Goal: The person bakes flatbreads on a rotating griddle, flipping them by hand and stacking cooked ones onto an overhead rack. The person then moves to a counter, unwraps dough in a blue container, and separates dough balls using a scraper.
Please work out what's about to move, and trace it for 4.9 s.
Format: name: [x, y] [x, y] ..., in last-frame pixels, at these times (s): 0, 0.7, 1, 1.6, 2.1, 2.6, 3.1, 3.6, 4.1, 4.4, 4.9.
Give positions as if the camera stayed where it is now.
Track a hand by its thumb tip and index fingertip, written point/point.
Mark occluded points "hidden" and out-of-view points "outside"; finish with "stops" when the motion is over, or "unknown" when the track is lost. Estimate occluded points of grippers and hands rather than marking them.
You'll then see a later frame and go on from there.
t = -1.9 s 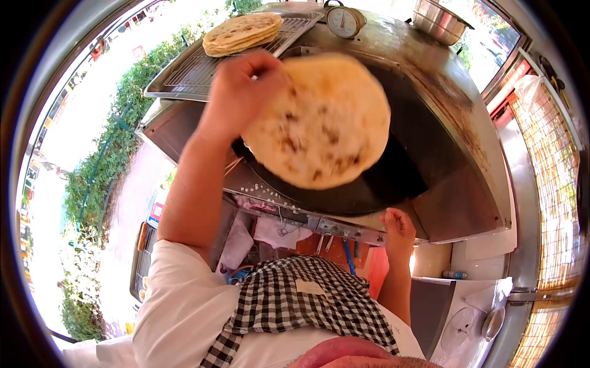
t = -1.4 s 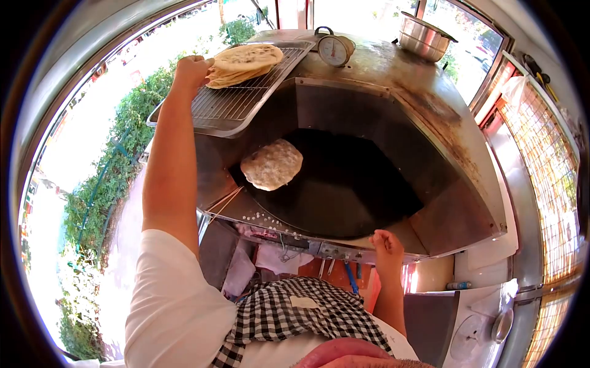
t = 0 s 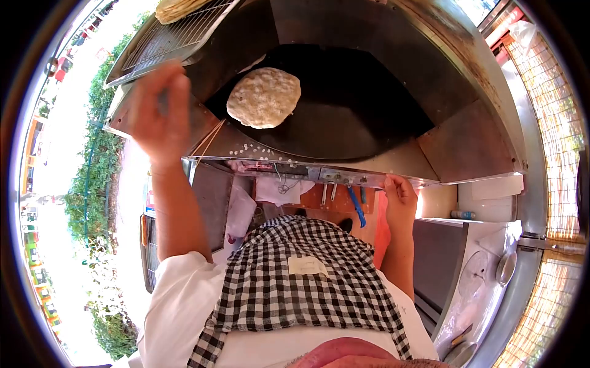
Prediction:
round flatbread: [264, 98] [269, 101] [274, 103] [287, 107] [294, 109] [310, 106] [334, 108] [337, 108] [333, 114] [337, 114] [340, 115]
left hand: [179, 77]/[175, 66] [265, 121]/[256, 106] [284, 99]/[269, 83] [305, 98]/[298, 86] [279, 115]/[263, 103] [315, 117]/[308, 94] [300, 110]/[326, 105] [321, 117]/[330, 98] [314, 112]/[316, 99] [319, 121]/[316, 106] [309, 134]/[305, 119]
right hand: [388, 181]/[386, 177] [401, 184]/[400, 178] [409, 192]/[408, 185] [417, 200]/[417, 194] [404, 187]/[403, 182] [406, 192]/[406, 187] [409, 193]/[409, 188] [401, 188]/[400, 183] [406, 195]/[405, 191] [406, 193]/[406, 189] [399, 193]/[400, 187]

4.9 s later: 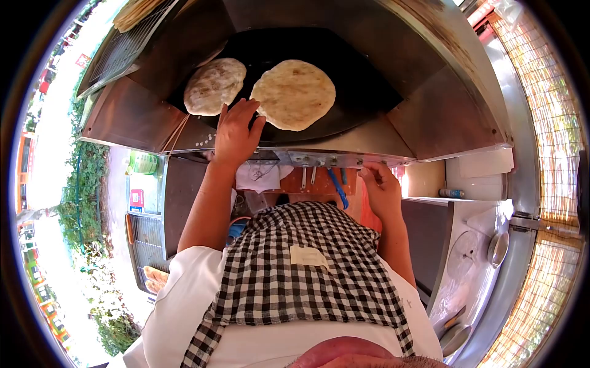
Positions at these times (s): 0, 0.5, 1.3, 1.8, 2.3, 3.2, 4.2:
round flatbread: [215, 86] [215, 86] [223, 93] [223, 100] [223, 100] [243, 103] [264, 102]
left hand: [262, 118]/[258, 103] [287, 120]/[278, 99] [252, 122]/[247, 109] [191, 129]/[188, 124] [200, 137]/[195, 130] [232, 117]/[222, 103] [252, 102]/[266, 86]
right hand: [364, 171]/[365, 165] [358, 176]/[359, 170] [359, 176]/[359, 169] [349, 168]/[351, 162] [346, 170]/[346, 164] [332, 181]/[335, 175] [334, 180]/[337, 173]

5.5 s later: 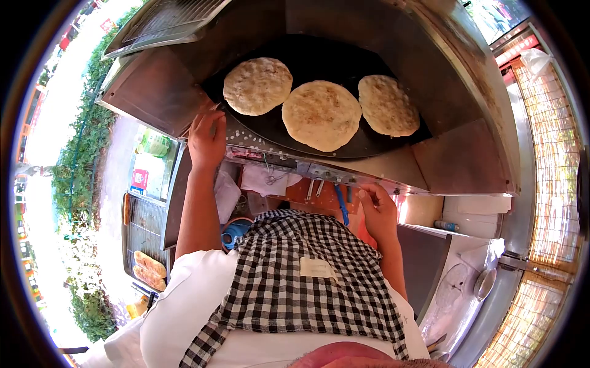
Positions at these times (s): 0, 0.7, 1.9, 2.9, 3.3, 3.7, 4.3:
round flatbread: [257, 86] [257, 86] [277, 101] [284, 103] [292, 109] [300, 110] [300, 110]
left hand: [221, 118]/[219, 114] [217, 111]/[215, 104] [253, 108]/[249, 102] [265, 116]/[257, 102] [263, 125]/[257, 115] [260, 166]/[252, 158] [274, 169]/[269, 158]
right hand: [361, 193]/[362, 186] [357, 199]/[359, 193] [355, 205]/[357, 199] [324, 218]/[328, 212] [355, 233]/[357, 225] [371, 244]/[372, 237] [383, 245]/[383, 238]

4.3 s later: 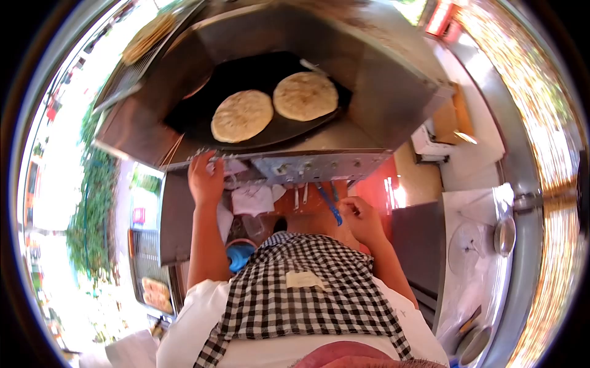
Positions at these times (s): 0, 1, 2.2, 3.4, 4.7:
round flatbread: [242, 116] [262, 116] [300, 80] stops
round flatbread: [197, 88] [197, 88] [197, 88] [189, 100] [211, 115]
left hand: [218, 162]/[213, 154] [236, 137]/[230, 129] [215, 145]/[208, 137] [205, 106]/[198, 103] [193, 119]/[190, 119]
right hand: [341, 208]/[341, 202] [354, 211]/[355, 207] [340, 201]/[341, 197] [308, 196]/[314, 193] [304, 200]/[309, 196]

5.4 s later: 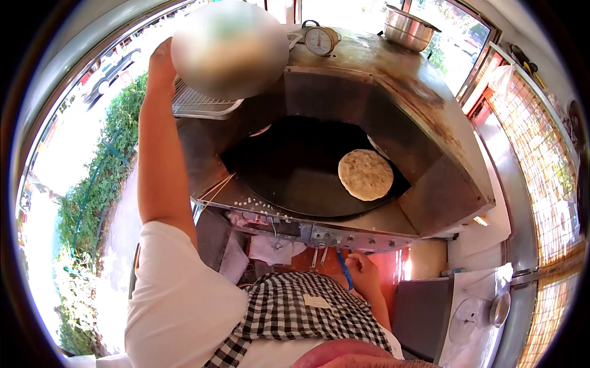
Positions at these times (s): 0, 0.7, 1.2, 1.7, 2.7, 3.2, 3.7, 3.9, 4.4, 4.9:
round flatbread: [230, 57] [228, 54] [240, 48] [250, 68] stops
round flatbread: [260, 131] [260, 131] [260, 131] [260, 131] [260, 131] [260, 131] [260, 131] [260, 131] [261, 155] [263, 157]
left hand: [192, 43]/[181, 38] [208, 58]/[194, 46] [221, 63]/[209, 57] [214, 55]/[202, 48] [298, 204]/[301, 198] [298, 207]/[298, 198] [272, 196]/[268, 186] [269, 194]/[264, 184] [262, 180]/[257, 170] [262, 168]/[255, 159]
right hand: [348, 261]/[352, 256] [338, 254]/[340, 250] [343, 256]/[344, 252] [349, 261]/[351, 257] [360, 271]/[363, 266] [367, 274]/[368, 270] [366, 273]/[367, 269] [365, 272]/[366, 268] [362, 269]/[364, 266] [355, 269]/[357, 265]

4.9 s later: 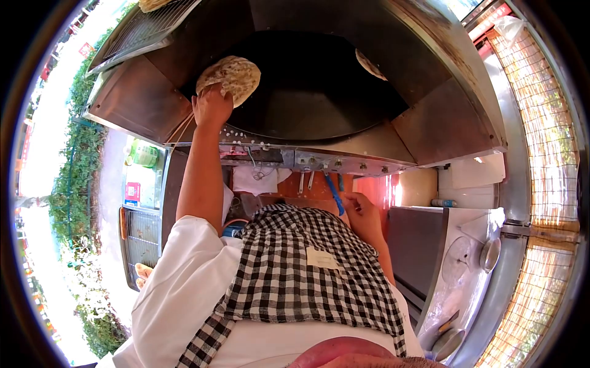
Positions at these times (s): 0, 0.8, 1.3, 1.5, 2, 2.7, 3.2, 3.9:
round flatbread: [229, 82] [292, 92] [293, 113] [294, 115] [281, 102] outside outside outside
left hand: [228, 94]/[219, 85] [268, 105]/[269, 96] [294, 153]/[291, 143] [295, 146]/[293, 143] [284, 68]/[279, 69] outside outside [119, 30]/[127, 19]
right hand: [345, 201]/[347, 197] [340, 211]/[342, 206] [342, 210]/[345, 206] [344, 210]/[346, 204] [347, 210]/[350, 203] [330, 196]/[332, 191] [329, 197]/[332, 191] [342, 205]/[344, 199]

